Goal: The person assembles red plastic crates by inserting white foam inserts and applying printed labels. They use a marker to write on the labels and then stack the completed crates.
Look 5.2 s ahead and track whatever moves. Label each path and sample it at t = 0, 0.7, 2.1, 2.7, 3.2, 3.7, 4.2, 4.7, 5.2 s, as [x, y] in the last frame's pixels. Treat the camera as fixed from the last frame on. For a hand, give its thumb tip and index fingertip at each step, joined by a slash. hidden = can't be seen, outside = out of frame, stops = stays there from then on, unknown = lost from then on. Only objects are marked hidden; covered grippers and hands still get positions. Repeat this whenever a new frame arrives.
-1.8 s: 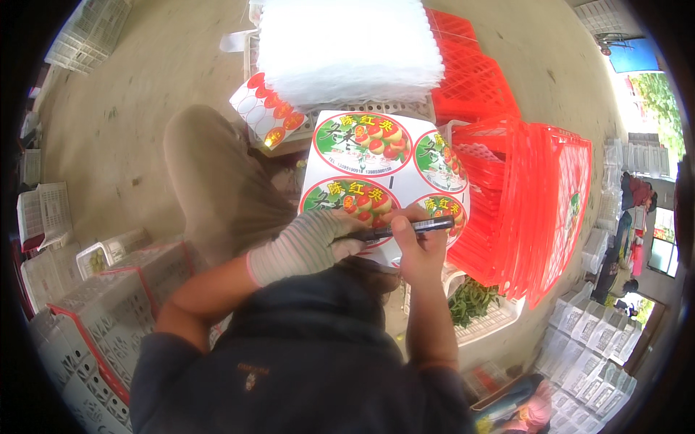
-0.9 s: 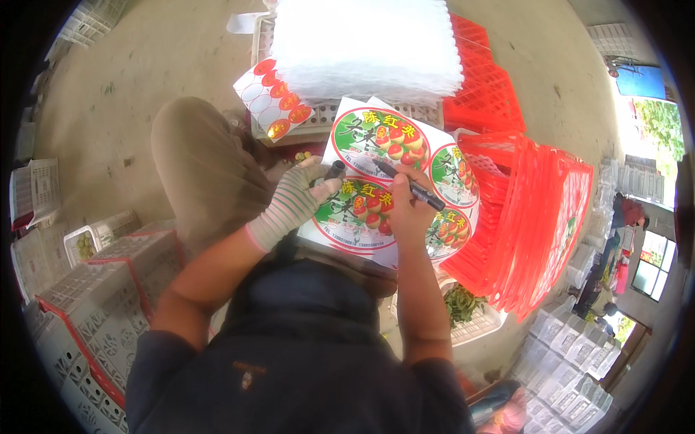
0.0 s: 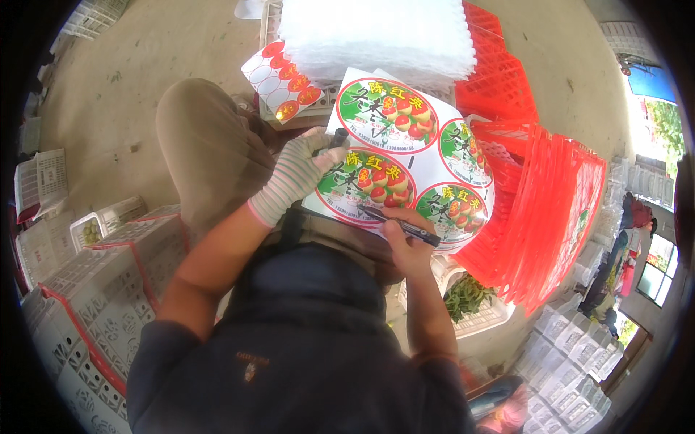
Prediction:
black marker pen: [402, 226] [477, 222] [441, 235] [462, 210] [478, 229] [524, 260] [508, 78] [468, 140] [407, 161]
black marker cap: [338, 139] [309, 125] [293, 110] [278, 119] [291, 120] [306, 121] [312, 125] [317, 131] [318, 133]
sheet of four oval fruit labels: [404, 165] [390, 156] [374, 150] [375, 151] [400, 164] [450, 168] outside [401, 17] [401, 17]
sheet of four oval fruit labels: hidden hidden hidden hidden hidden [335, 174] [398, 170] [388, 174] [398, 173]
left hand: [342, 154]/[345, 147] [318, 141]/[317, 134] [298, 126]/[300, 121] [290, 133]/[292, 129] [300, 131]/[302, 134] [311, 135]/[316, 137] [317, 138]/[320, 143] [322, 143]/[326, 146] [322, 148]/[327, 147]
right hand: [383, 222]/[382, 212] [470, 214]/[467, 202] [427, 233]/[429, 222] [450, 202]/[465, 197] [464, 215]/[476, 209] [518, 238]/[527, 234] [497, 67]/[503, 64] [469, 126]/[456, 112] [392, 154]/[391, 146]

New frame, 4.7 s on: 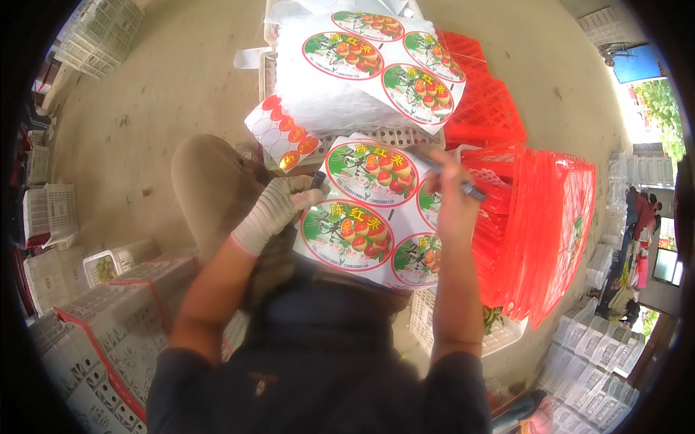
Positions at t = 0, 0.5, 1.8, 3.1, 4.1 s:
black marker pen: [450, 176] [398, 201] [477, 248] [444, 278] [497, 249]
sheet of four oval fruit labels: [382, 215] [391, 212] [383, 210] [378, 206] [397, 216]
left hand: [321, 192]/[326, 193] [322, 196]/[327, 194] [316, 190]/[315, 185] [312, 187]/[313, 184] [314, 189]/[321, 188]
right hand: [448, 164]/[437, 151] [384, 197]/[383, 189] [477, 240]/[469, 237] [438, 274]/[437, 267] [479, 240]/[490, 232]

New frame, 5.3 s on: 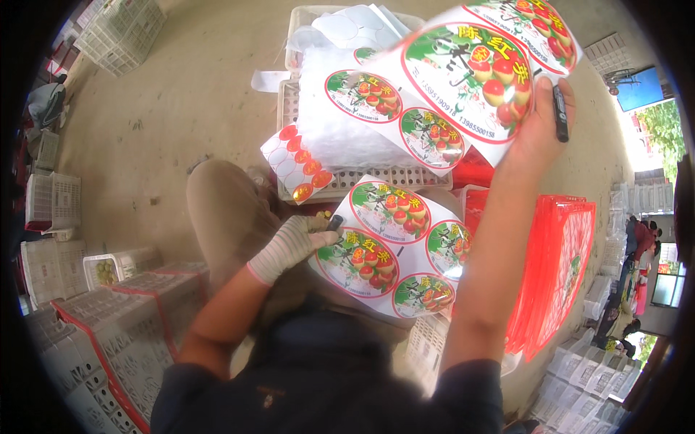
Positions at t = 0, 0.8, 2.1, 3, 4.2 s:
black marker pen: [559, 111] [504, 166] [412, 268] [382, 290] [453, 269]
black marker cap: [333, 224] [332, 224] [339, 229] [340, 234] [305, 214]
sheet of four oval fruit labels: [500, 56] [400, 104] stops
sheet of four oval fruit labels: [400, 250] [398, 251] [404, 251] [403, 251] [384, 243]
left hand: [337, 237]/[338, 233] [336, 236]/[339, 233] [342, 242]/[344, 238] [340, 247]/[337, 238] [308, 228]/[310, 222]
right hand: [544, 82]/[552, 80] [492, 154]/[492, 147] [402, 263]/[403, 254] [373, 290]/[374, 279] [443, 260]/[445, 255]

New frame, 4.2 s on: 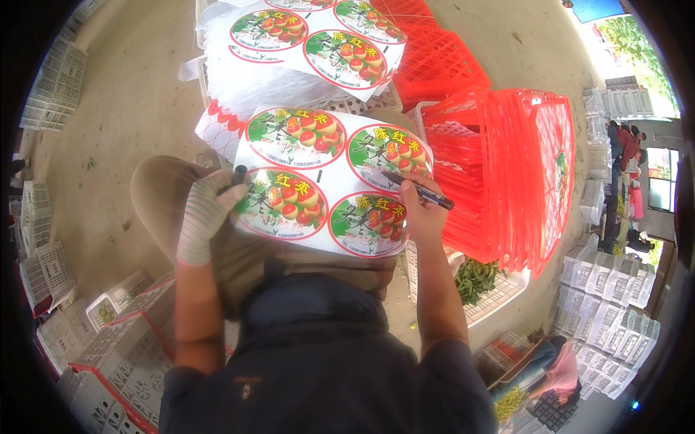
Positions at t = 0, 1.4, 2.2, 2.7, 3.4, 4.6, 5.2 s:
black marker pen: [419, 190] [378, 209] [343, 176] [344, 179] [341, 176] [355, 178] [317, 193]
black marker cap: [238, 176] [262, 185] [271, 193] [273, 193] [273, 193] [276, 193] [266, 202]
sheet of four oval fruit labels: [330, 180] [346, 183] [349, 180] [351, 178] [349, 177] [349, 178] [358, 179]
left hand: [244, 189]/[247, 183] [266, 199]/[265, 191] [274, 208]/[272, 195] stops
right hand: [404, 182]/[405, 177] [353, 207]/[358, 194] [325, 175]/[328, 162] [325, 177]/[329, 165] [324, 174]/[325, 160] [335, 175]/[338, 166] [302, 200]/[304, 194]

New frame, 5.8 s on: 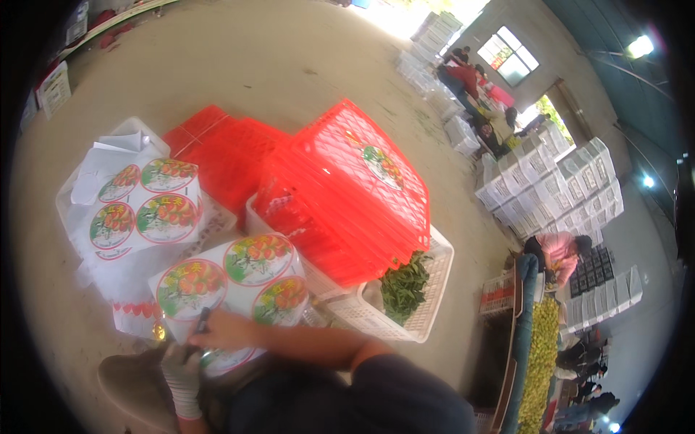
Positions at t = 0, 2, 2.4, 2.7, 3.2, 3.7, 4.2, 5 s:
black marker pen: [199, 329] [322, 314] [324, 313] [321, 315] [326, 310] [326, 311] [333, 303] hidden
sheet of four oval fruit labels: [232, 297] [238, 293] [241, 290] [244, 291] [240, 293] [248, 292] [247, 290] [246, 300]
left hand: [197, 354]/[191, 349] [188, 357]/[181, 348] [190, 352]/[184, 345] [191, 348]/[186, 342] [189, 350]/[179, 340] [198, 344]/[195, 340] [205, 338]/[195, 328] [217, 328]/[218, 321]
right hand: [197, 339]/[197, 337] [317, 318]/[313, 324] [314, 319]/[318, 324] [312, 320]/[313, 321] [323, 311]/[322, 318] [318, 317]/[318, 314] [329, 305]/[328, 306] [196, 206]/[203, 204]

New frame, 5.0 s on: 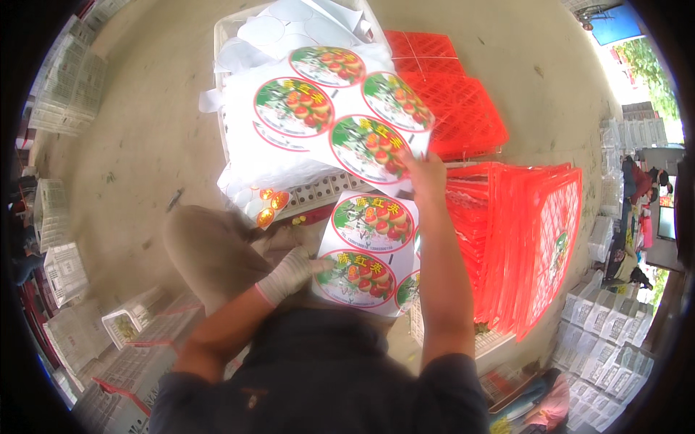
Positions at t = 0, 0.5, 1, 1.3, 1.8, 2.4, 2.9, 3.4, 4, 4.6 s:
sheet of four oval fruit labels: [282, 144] [343, 294] [345, 304] [345, 308] [335, 306] [322, 303] [553, 365] [489, 350] [436, 333] [454, 340]
sheet of four oval fruit labels: [345, 109] [411, 219] [388, 250] [382, 252] [391, 289] [384, 259] [594, 379] [454, 338] [467, 341] [489, 366]
sheet of four oval fruit labels: [374, 254] [400, 306] hidden hidden hidden hidden hidden hidden hidden hidden
left hand: [332, 265]/[335, 253] [326, 252]/[336, 242] [317, 236]/[334, 236] [340, 262]/[345, 248] [321, 281]/[334, 263] [316, 267]/[323, 256] [346, 256]/[358, 238] [353, 252]/[356, 238] [349, 239]/[356, 233] [352, 246]/[357, 239]
right hand: [403, 149]/[408, 149] [476, 255]/[474, 253] [459, 274]/[460, 265] [450, 267]/[442, 255] [468, 287]/[465, 275] [445, 287]/[443, 281] [548, 390]/[556, 379] [435, 342]/[432, 347] [448, 361]/[447, 365] [482, 396]/[478, 398]

